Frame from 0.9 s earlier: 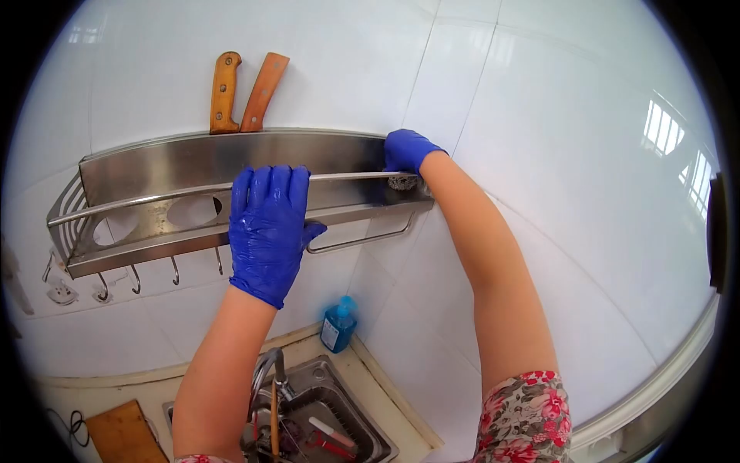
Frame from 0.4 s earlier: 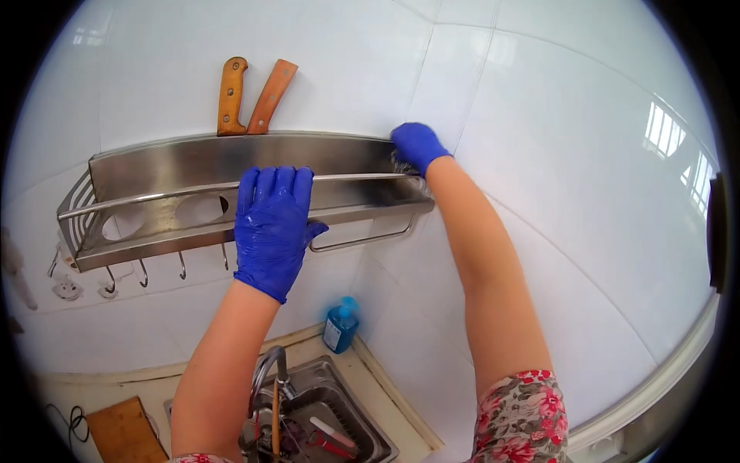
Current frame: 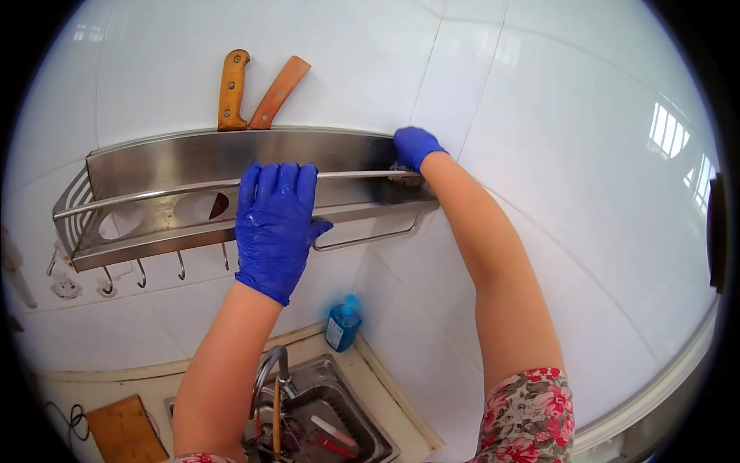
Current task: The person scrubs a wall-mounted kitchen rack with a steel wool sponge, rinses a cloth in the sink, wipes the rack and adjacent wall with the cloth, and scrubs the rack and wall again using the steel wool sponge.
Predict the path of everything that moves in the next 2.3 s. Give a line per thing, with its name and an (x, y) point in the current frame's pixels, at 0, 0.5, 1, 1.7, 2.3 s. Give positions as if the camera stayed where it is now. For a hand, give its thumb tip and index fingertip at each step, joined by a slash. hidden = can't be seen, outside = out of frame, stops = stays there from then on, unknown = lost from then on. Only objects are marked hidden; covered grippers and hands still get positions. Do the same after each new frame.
steel wool sponge: (404, 175) (418, 171) (410, 175) (409, 164) (438, 108)
left hand: (322, 222)/(310, 168) (321, 222)/(309, 167) (343, 215)/(360, 162) (343, 218)/(366, 164) (335, 212)/(359, 162)
right hand: (401, 150)/(402, 145) (408, 163)/(403, 156) (403, 160)/(401, 156) (410, 163)/(406, 146) (435, 103)/(454, 96)

